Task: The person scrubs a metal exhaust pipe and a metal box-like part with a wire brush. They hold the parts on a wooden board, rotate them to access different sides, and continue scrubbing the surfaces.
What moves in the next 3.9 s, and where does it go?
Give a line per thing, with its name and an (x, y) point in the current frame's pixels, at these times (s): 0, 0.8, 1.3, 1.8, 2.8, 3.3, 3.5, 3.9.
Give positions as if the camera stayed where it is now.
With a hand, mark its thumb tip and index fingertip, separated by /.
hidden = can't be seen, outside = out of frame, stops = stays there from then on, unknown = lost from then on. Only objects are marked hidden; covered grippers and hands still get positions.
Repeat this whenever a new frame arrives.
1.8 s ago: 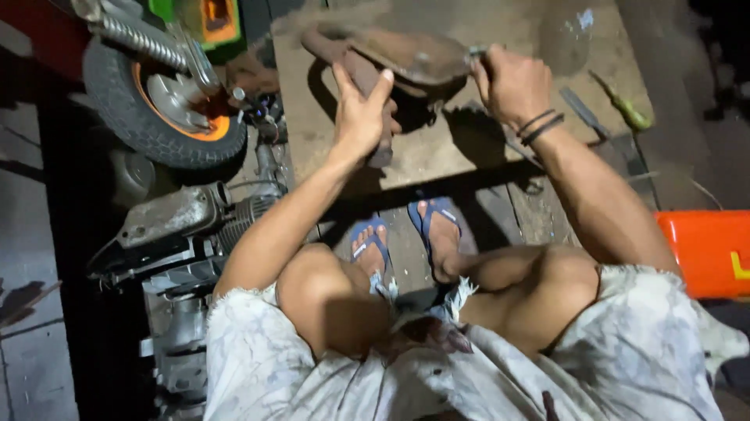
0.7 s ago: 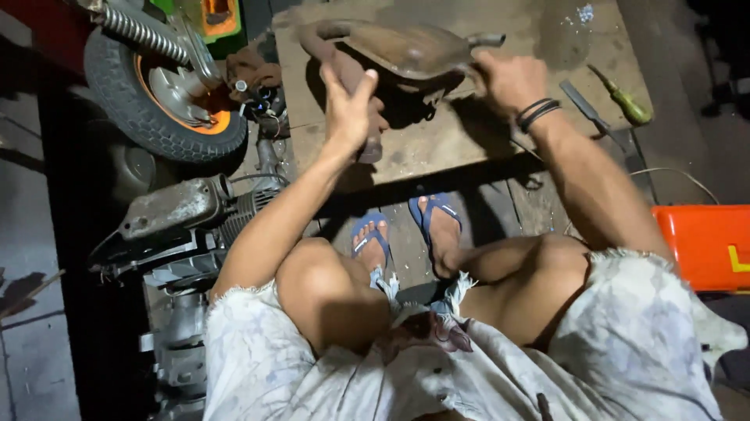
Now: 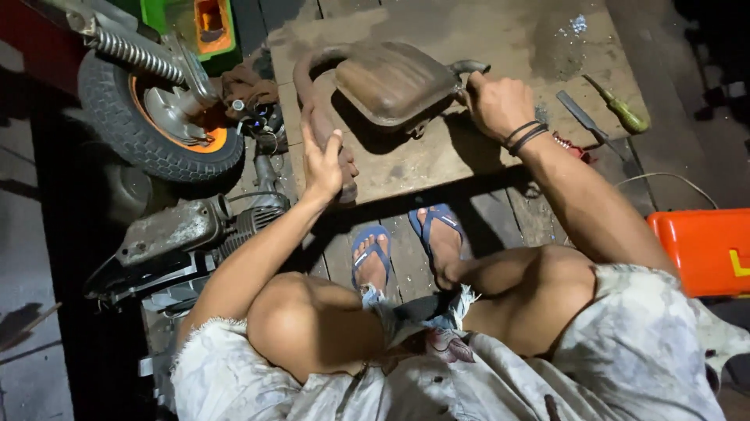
left hand: (335, 132)/(312, 105) (329, 140)/(300, 114) stops
right hand: (459, 89)/(475, 80) (455, 92)/(452, 91) (417, 114)/(420, 102) (435, 104)/(440, 96) (458, 99)/(455, 91) (454, 102)/(450, 99) (433, 100)/(439, 100) (438, 110)/(430, 104)

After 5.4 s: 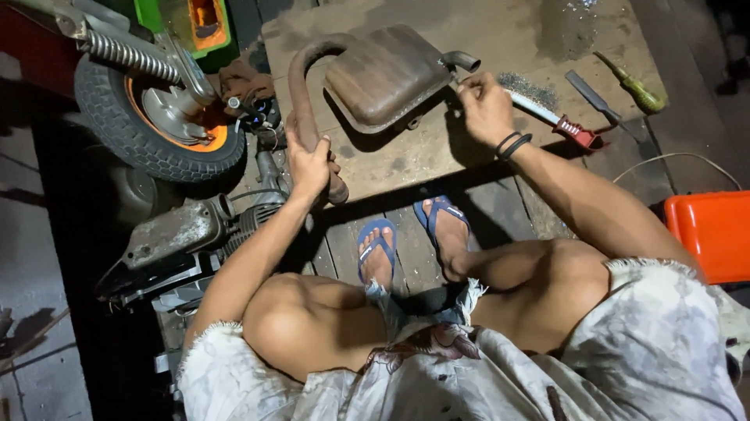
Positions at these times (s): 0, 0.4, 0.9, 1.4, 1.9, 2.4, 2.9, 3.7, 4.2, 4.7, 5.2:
small dark metal scraping tool: (455, 85) (459, 80) (429, 106) (447, 94) (432, 108) (451, 76) (448, 86) (469, 76) (458, 71) (474, 67) (471, 67)
right hand: (464, 87)/(466, 88) (462, 90)/(464, 86) (428, 116)/(431, 111) (451, 100)/(452, 97) (433, 104)/(435, 102) (461, 83)/(458, 84) (448, 91)/(452, 99) (475, 67)/(464, 80) (467, 77)/(469, 80) (477, 67)/(475, 64) (465, 79)/(467, 74)

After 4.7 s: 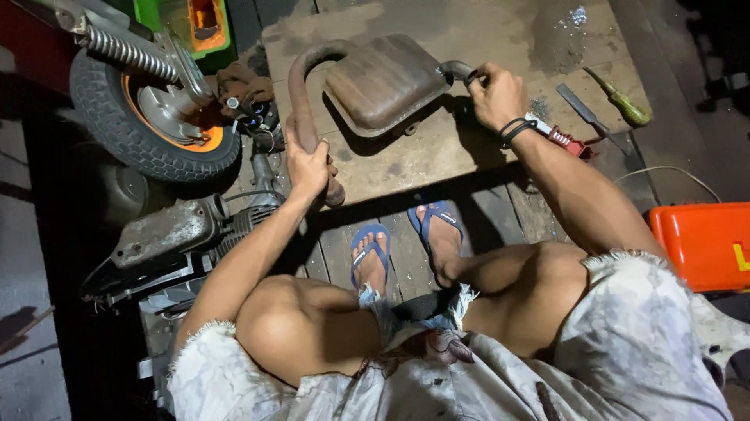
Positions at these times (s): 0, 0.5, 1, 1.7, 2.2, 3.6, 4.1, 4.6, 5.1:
rusty exhaust muffler with curved pipe: (376, 83) (375, 83) (379, 85) (379, 84) (378, 82) (380, 82) (391, 77) (390, 64) (377, 62)
small dark metal scraping tool: (473, 80) (471, 80) (467, 101) (487, 89) (491, 86) (483, 82) (492, 102) (488, 110) (474, 107)
left hand: (323, 142)/(291, 116) (323, 141)/(291, 115) (324, 144)/(293, 115) (317, 127)/(293, 106) (317, 127)/(290, 107) (321, 128)/(294, 108) (336, 125)/(324, 115) (342, 132)/(317, 106) (330, 128)/(304, 100)
right hand: (476, 80)/(474, 77) (464, 91)/(466, 86) (465, 114)/(467, 100) (496, 92)/(499, 94) (480, 88)/(498, 73) (477, 84)/(488, 85) (494, 103)/(492, 117) (486, 116)/(492, 110) (474, 123)/(478, 105)

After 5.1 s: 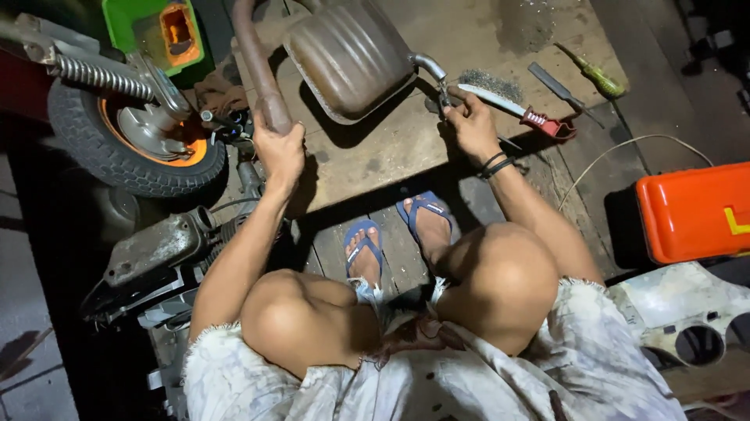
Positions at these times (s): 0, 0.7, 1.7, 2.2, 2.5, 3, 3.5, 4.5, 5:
rusty exhaust muffler with curved pipe: (342, 61) (341, 61) (336, 61) (341, 57) (342, 56) (354, 52) (336, 50) stops
small dark metal scraping tool: (444, 96) (453, 83) (509, 47) (521, 75) (536, 91) stops
screwdriver with yellow-green handle: (596, 75) (596, 75) (596, 75) (596, 75) (576, 58) (484, 90) (453, 100) (445, 80) (445, 82)
left hand: (303, 130)/(274, 106) (296, 128)/(273, 102) (288, 125)/(273, 112) (293, 120)/(273, 99) (293, 113)/(262, 87) (322, 114)/(280, 84) (292, 102)/(270, 89) (294, 99)/(255, 72) (302, 106)/(262, 79)
right hand: (447, 112)/(450, 93) (446, 85)/(457, 79) (508, 50)/(508, 50) (532, 67)/(541, 79) (581, 59)/(588, 50) (489, 98)/(494, 94) (458, 100)/(455, 83) (446, 85)/(442, 75) (447, 84)/(442, 74)

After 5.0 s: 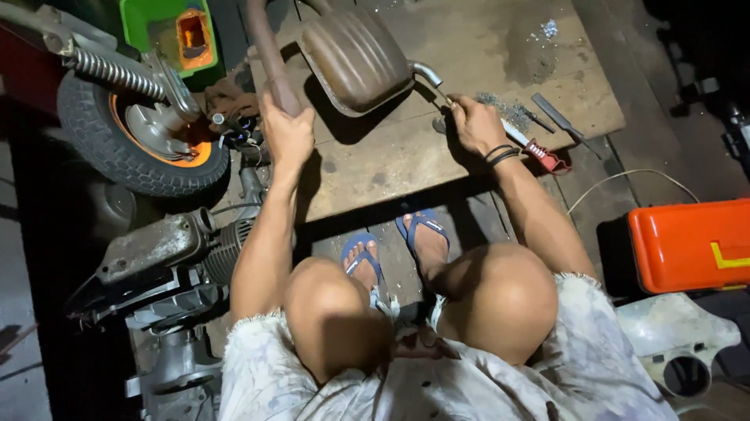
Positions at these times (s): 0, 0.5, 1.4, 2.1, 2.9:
screwdriver with yellow-green handle: (451, 104) (446, 99) (452, 102) (448, 107) (472, 109)
right hand: (452, 106)/(448, 97) (438, 107)/(441, 94) (447, 112)/(450, 103) (443, 108)/(443, 109) (465, 123)/(472, 114)

